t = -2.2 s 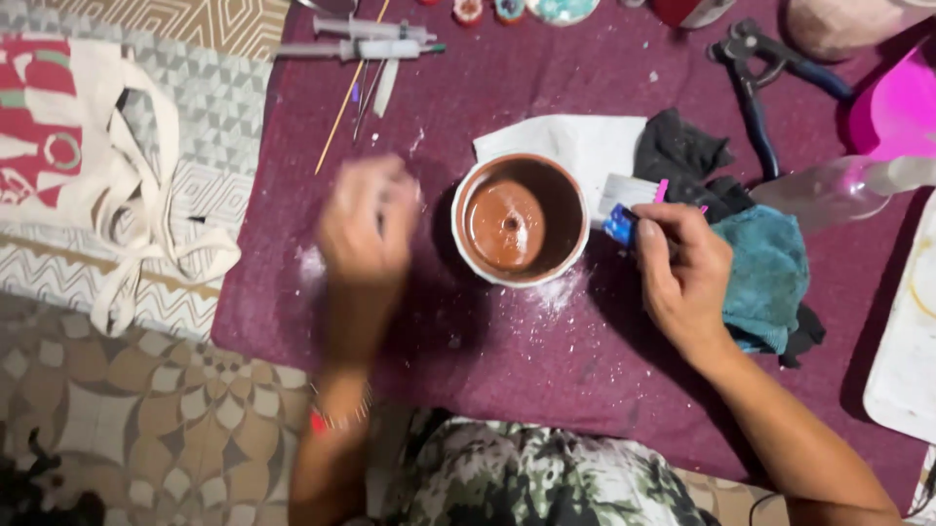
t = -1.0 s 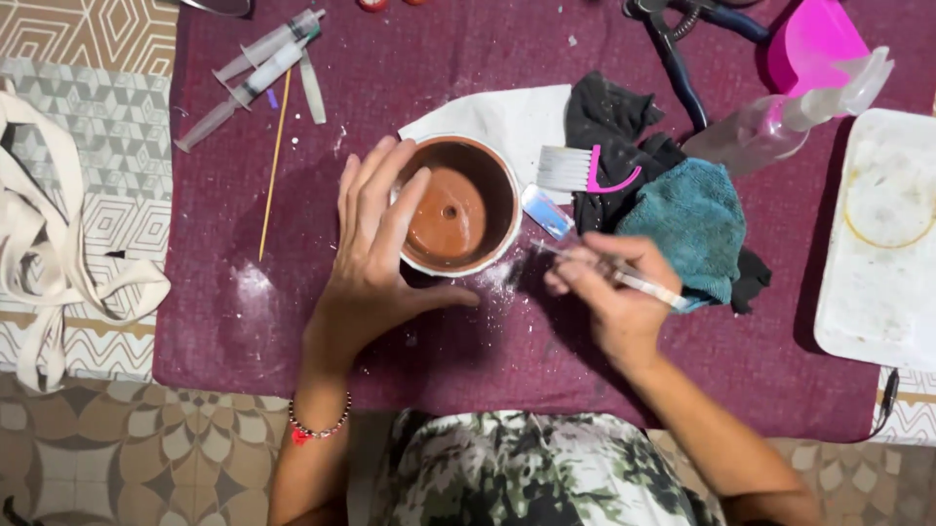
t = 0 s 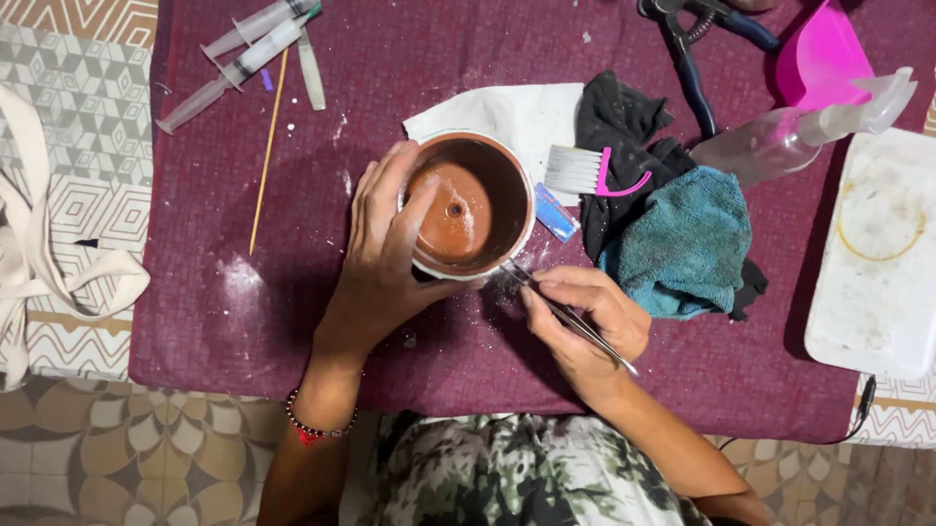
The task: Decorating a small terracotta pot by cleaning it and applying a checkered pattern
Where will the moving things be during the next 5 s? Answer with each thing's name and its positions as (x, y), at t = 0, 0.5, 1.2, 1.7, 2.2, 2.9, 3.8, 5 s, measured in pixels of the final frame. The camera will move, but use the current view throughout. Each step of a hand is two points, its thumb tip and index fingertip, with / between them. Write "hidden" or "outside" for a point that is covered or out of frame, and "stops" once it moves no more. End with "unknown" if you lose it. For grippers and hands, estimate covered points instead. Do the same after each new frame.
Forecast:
metal tweezers: (572, 319) (569, 323) (572, 323) (599, 336) (614, 336) (650, 318) (619, 366) (614, 342)
left hand: (491, 272)/(436, 182) (489, 274)/(438, 185) (489, 275)/(436, 183) (490, 287)/(432, 185) (539, 305)/(529, 308) (441, 297)/(444, 298) (522, 363)/(515, 364) (473, 344)/(478, 335)
right hand: (524, 291)/(544, 291) (520, 293)/(542, 290) (526, 291)/(546, 301) (550, 302)/(569, 306) (556, 323)/(584, 318) (604, 326)/(625, 306) (562, 390)/(579, 369) (580, 346)/(592, 328)

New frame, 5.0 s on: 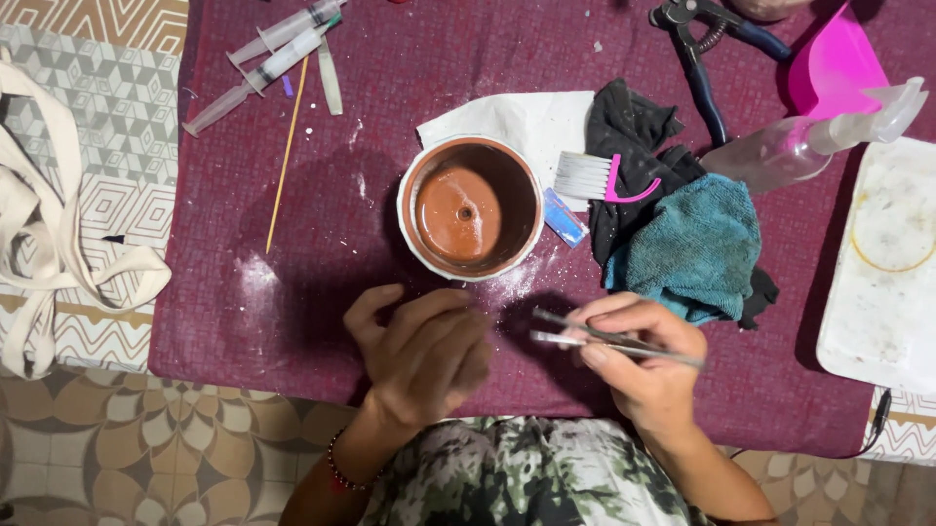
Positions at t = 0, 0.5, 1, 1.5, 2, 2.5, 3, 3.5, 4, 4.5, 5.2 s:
metal tweezers: (617, 343) (580, 322) (576, 320) (579, 316) (571, 322) (576, 318) (586, 313) (579, 313) (573, 319) (574, 334) (573, 250)
left hand: (478, 342)/(484, 334) (494, 286)/(422, 227) (490, 277)/(431, 232) (485, 272)/(430, 231) (484, 272)/(430, 233) (484, 272)/(432, 229) (484, 272)/(432, 229) (484, 271)/(435, 231) (486, 271)/(435, 231) (486, 270)/(435, 230) (307, 171)/(301, 166)
right hand: (584, 348)/(597, 331) (528, 302)/(551, 297) (526, 293)/(545, 300) (530, 288)/(551, 304) (525, 299)/(551, 317) (525, 292)/(553, 310) (533, 283)/(560, 305) (531, 282)/(552, 301) (528, 288)/(547, 303) (521, 298)/(541, 320) (573, 239)/(564, 235)

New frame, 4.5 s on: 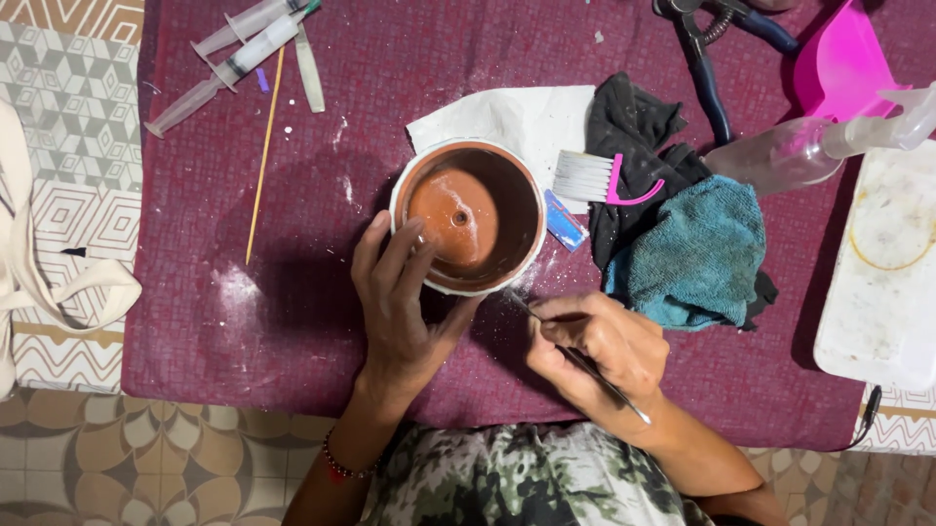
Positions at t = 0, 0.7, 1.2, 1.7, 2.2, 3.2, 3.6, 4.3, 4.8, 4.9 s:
metal tweezers: (584, 359) (578, 268) (547, 276) stops
wooden skewer: (265, 155) (258, 145) (330, 160) (612, 296) (566, 260) (551, 248) stops
craft knife with pale handle: (309, 70) (309, 70) (309, 70) (309, 70) (338, 113) (610, 240) (586, 242) (586, 238) (595, 296) (594, 298)
left hand: (485, 283)/(432, 244) (289, 178)/(281, 173) (321, 258)/(306, 290) (357, 150)/(366, 164) (345, 150)/(326, 171) (518, 282)/(409, 190) (519, 277)/(405, 192) (517, 280)/(401, 193) stops
right hand: (526, 319)/(548, 342) (578, 252)/(569, 248) (562, 270)/(546, 257) (602, 205)/(593, 178) (589, 234)/(574, 201) (588, 254)/(606, 225) (565, 249)/(584, 234) (569, 244)/(586, 234) (571, 295)/(596, 295) (569, 297)/(597, 295)

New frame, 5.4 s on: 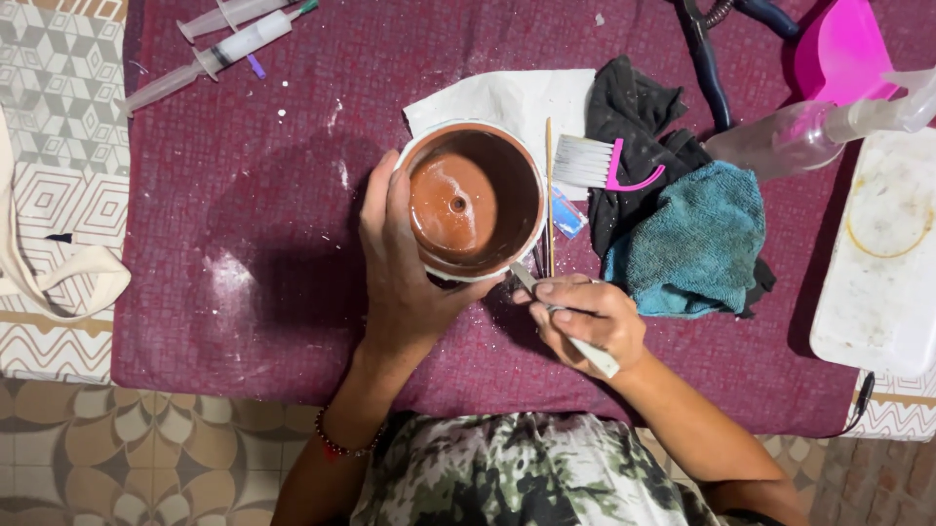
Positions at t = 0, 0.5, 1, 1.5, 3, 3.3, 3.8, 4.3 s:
craft knife with pale handle: (565, 321) (568, 321) (568, 327) (566, 326) (568, 325) (571, 324) (584, 324) (575, 316)

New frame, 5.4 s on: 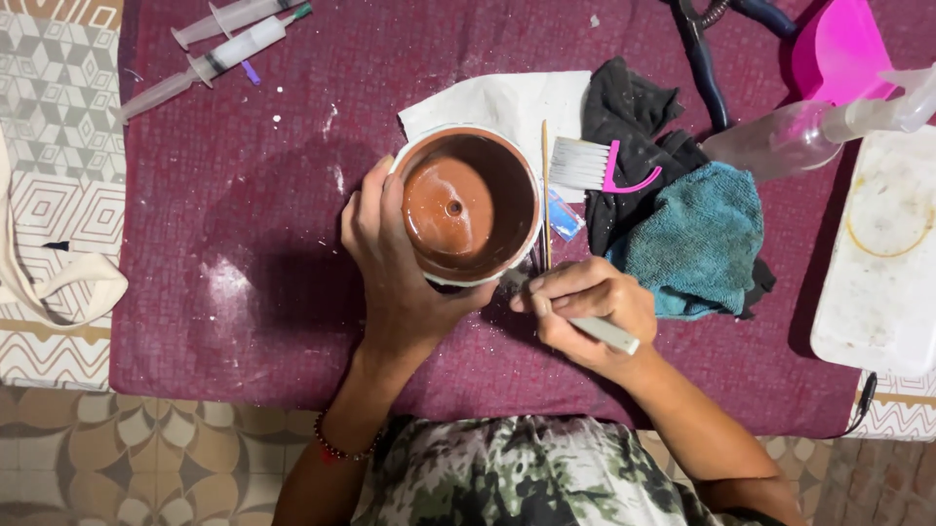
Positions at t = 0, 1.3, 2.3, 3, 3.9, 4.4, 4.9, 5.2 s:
terracotta pot: (465, 205) (465, 206) (464, 206) (470, 205) (475, 199) (482, 203) stops
craft knife with pale handle: (575, 316) (580, 312) (622, 301) hidden hidden hidden hidden hidden
teal cloth: (692, 240) (692, 240) (692, 240) (692, 240) (635, 248) (629, 240) (637, 227) (630, 238)
left hand: (510, 256)/(400, 176) (509, 253)/(400, 179) (510, 260)/(398, 180) (549, 252)/(503, 262) (515, 252)/(500, 260) (524, 257)/(501, 274) (539, 249)/(512, 263) (542, 254)/(517, 261)
right hand: (532, 294)/(563, 312) (543, 298)/(577, 313) (587, 287)/(625, 303) (551, 296)/(551, 258) (688, 246)/(703, 253) (541, 232)/(557, 225) (549, 196)/(545, 163) (593, 255)/(585, 258)

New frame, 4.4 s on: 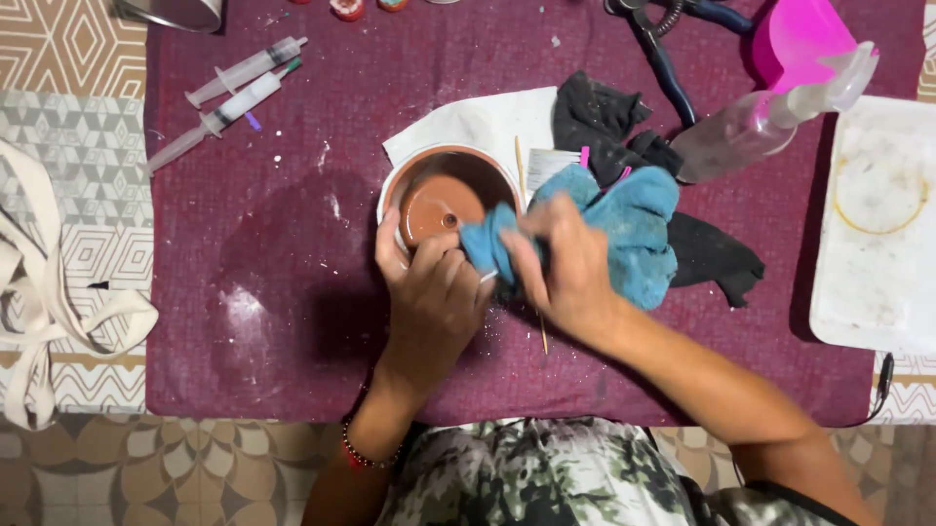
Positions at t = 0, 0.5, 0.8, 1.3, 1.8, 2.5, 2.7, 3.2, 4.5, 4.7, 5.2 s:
teal cloth: (600, 237) (606, 224) (601, 235) (601, 241) (599, 219) (598, 229) (600, 214) (594, 231) (615, 230) (614, 229) (593, 237)
left hand: (491, 259)/(474, 277) (505, 251)/(481, 265) (507, 255)/(486, 263) (500, 252)/(480, 262) (505, 253)/(482, 263) (497, 278)/(479, 255) (501, 270)/(490, 247) (495, 266)/(488, 249) stops
right hand: (509, 236)/(524, 227) (512, 202)/(503, 173) (556, 252)/(551, 256) (533, 310)/(525, 289) (544, 237)/(533, 227) (523, 184)/(514, 154) (512, 227)/(499, 211) (488, 180)/(482, 171) (504, 213)/(508, 210) (497, 208)/(505, 201) (536, 265)/(534, 262)

